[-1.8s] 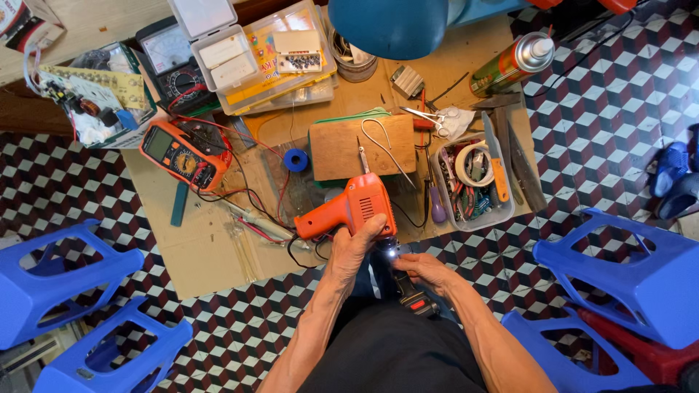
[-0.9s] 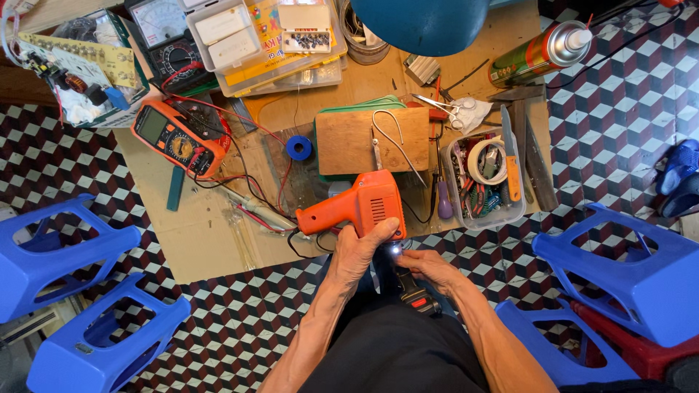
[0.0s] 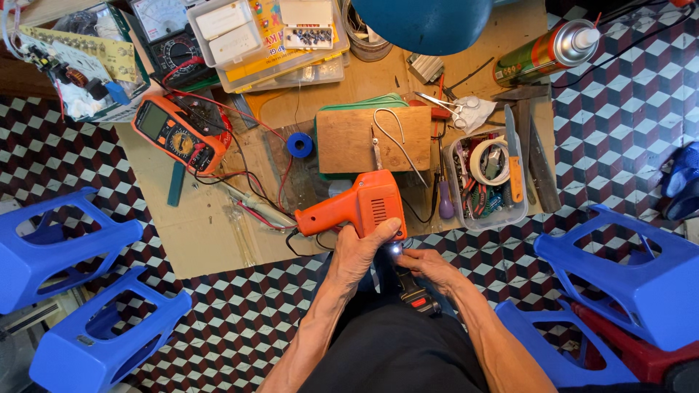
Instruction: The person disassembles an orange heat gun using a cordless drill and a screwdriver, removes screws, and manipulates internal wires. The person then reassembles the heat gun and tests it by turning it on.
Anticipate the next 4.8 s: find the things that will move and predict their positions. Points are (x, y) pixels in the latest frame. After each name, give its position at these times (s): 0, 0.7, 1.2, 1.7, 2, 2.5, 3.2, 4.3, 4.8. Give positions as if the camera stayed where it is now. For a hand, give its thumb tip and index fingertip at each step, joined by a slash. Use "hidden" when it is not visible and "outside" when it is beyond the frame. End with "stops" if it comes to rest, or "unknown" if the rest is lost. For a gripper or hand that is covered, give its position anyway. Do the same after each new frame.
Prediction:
orange heat gun: (368, 202) (367, 203) (360, 201) (359, 201) stops
left hand: (392, 224)/(392, 224) (389, 223)/(388, 220) (381, 220)/(384, 220) (378, 218)/(380, 213) (378, 220)/(378, 212) (372, 221)/(372, 211) (374, 227)/(372, 214) (374, 224)/(374, 218) (379, 222)/(377, 228)

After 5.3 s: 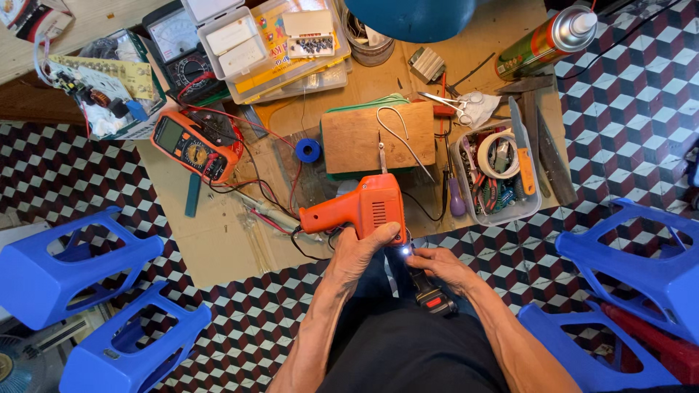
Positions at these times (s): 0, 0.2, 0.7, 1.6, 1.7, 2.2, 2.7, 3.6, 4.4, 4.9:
looped metal wire tool: (399, 134) (399, 134) (399, 134) (460, 206) (454, 234) (423, 250) (420, 257) (425, 261) (418, 261) (434, 252)
left hand: (391, 228)/(395, 228) (391, 229)/(393, 229) (390, 233)/(390, 229) (383, 239)/(386, 238) (384, 240)/(384, 235) (383, 241)/(388, 236) (382, 239)/(387, 232) (387, 239)/(388, 240) (387, 236)/(392, 237) (387, 233)/(390, 237)
right hand: (410, 260)/(408, 254) (410, 260)/(407, 255) (432, 236)/(443, 233) (424, 231)/(425, 221) (416, 250)/(416, 239) (401, 257)/(405, 240) (399, 262)/(400, 241) (402, 257)/(404, 241) (398, 256)/(403, 242) (405, 253)/(409, 238)

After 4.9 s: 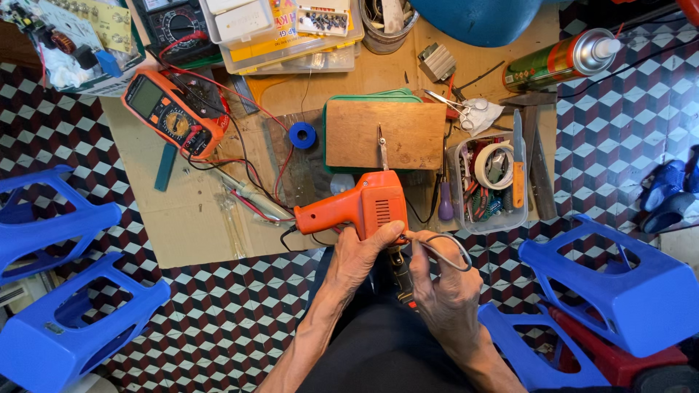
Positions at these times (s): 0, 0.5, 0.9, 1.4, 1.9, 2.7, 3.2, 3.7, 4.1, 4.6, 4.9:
looped metal wire tool: (443, 251) (423, 135) (409, 144) stops
right hand: (414, 249)/(422, 235) (434, 161)/(446, 164) (396, 259)/(401, 249) (397, 260)/(393, 253) (395, 261)/(392, 255) (398, 261)/(394, 256) (399, 261)/(394, 256) (399, 260)/(395, 255) (401, 259)/(403, 248) (442, 222)/(414, 223) (433, 235)/(418, 231)

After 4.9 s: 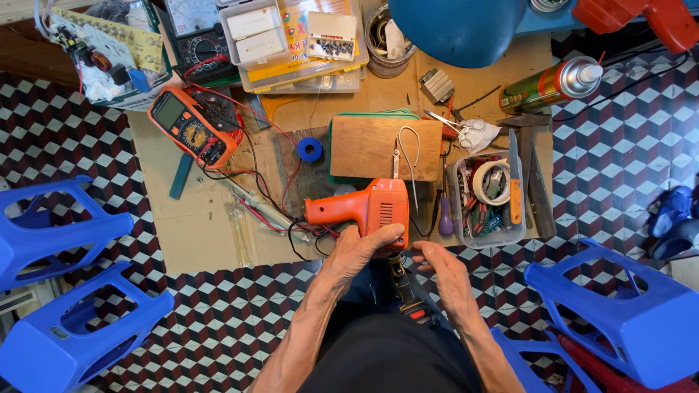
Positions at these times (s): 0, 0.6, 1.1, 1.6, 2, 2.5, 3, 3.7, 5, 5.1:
orange heat gun: (376, 209) (375, 208) (358, 194) (351, 183) (348, 172) (352, 167) (349, 170) (341, 168) (364, 178) (356, 179)
yellow and black cordless drill: (403, 286) (403, 286) (402, 280) (405, 275) (413, 260) (483, 218) (476, 211) (519, 197) stops
left hand: (394, 229)/(392, 231) (396, 232)/(394, 230) (379, 220)/(380, 220) (370, 204)/(374, 205) (369, 190)/(368, 184) (375, 183)/(376, 178) (370, 184)/(375, 181) (349, 189)/(354, 167) (235, 207)/(231, 209) (234, 204)/(230, 203)
right hand: (427, 246)/(414, 243) (398, 250)/(392, 235) (409, 242)/(402, 227) (417, 242)/(407, 223) (413, 233)/(420, 244) (496, 182)/(495, 186) (482, 178)/(498, 186) (380, 188)/(370, 181) (379, 195)/(387, 182) (369, 197)/(380, 183)

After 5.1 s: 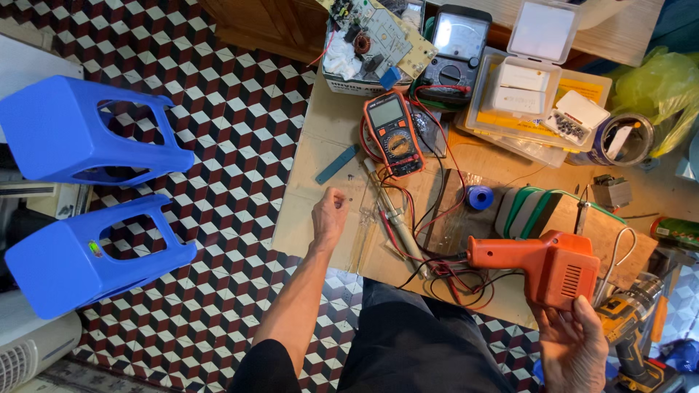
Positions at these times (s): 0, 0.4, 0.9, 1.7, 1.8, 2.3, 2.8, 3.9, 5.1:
orange heat gun: (552, 266) (560, 269) (608, 299) (668, 307) (667, 303) (692, 327) (682, 330) (676, 312) (611, 273)
small screw: (346, 199) (349, 201) (465, 206) (558, 229) (563, 226) (586, 214) stops
left hand: (348, 200)/(344, 197) (355, 204)/(352, 200) (479, 215)/(477, 209) (599, 248)/(581, 244) (610, 266)/(591, 264) (631, 300)/(621, 312) (613, 292)/(604, 303) (608, 305)/(593, 294) (554, 284)/(540, 272)
right hand: (582, 301)/(572, 281) (591, 309)/(573, 287) (652, 353)/(627, 315) outside/(682, 326) outside/(679, 322) outside/(682, 334) outside/(687, 349) outside/(669, 323) (655, 317)/(618, 278)

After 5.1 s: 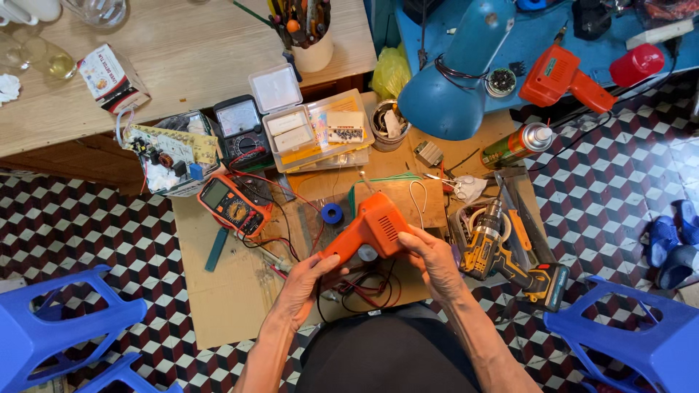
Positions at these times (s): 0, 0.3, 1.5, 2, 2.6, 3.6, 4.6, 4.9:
orange heat gun: (374, 226) (363, 225) (365, 229) (364, 238) (365, 229) (365, 233) (368, 226) (368, 224)
small screw: (377, 193) (377, 193) (377, 193) (377, 193) (377, 193) (374, 196) (372, 270) (370, 270)
left hand: (333, 257)/(340, 253) (336, 268)/(341, 265) (360, 279)/(363, 275) (360, 284)/(365, 283) (364, 280)/(369, 279) (366, 285)/(367, 279) (367, 278)/(369, 271) (365, 279)/(368, 268)
right hand: (405, 238)/(396, 225) (393, 227)/(386, 221) (389, 217)/(390, 208) (386, 221)/(387, 213) (386, 212)/(384, 208) (374, 197)/(376, 192) (367, 270)/(367, 265) (368, 274)/(366, 267)

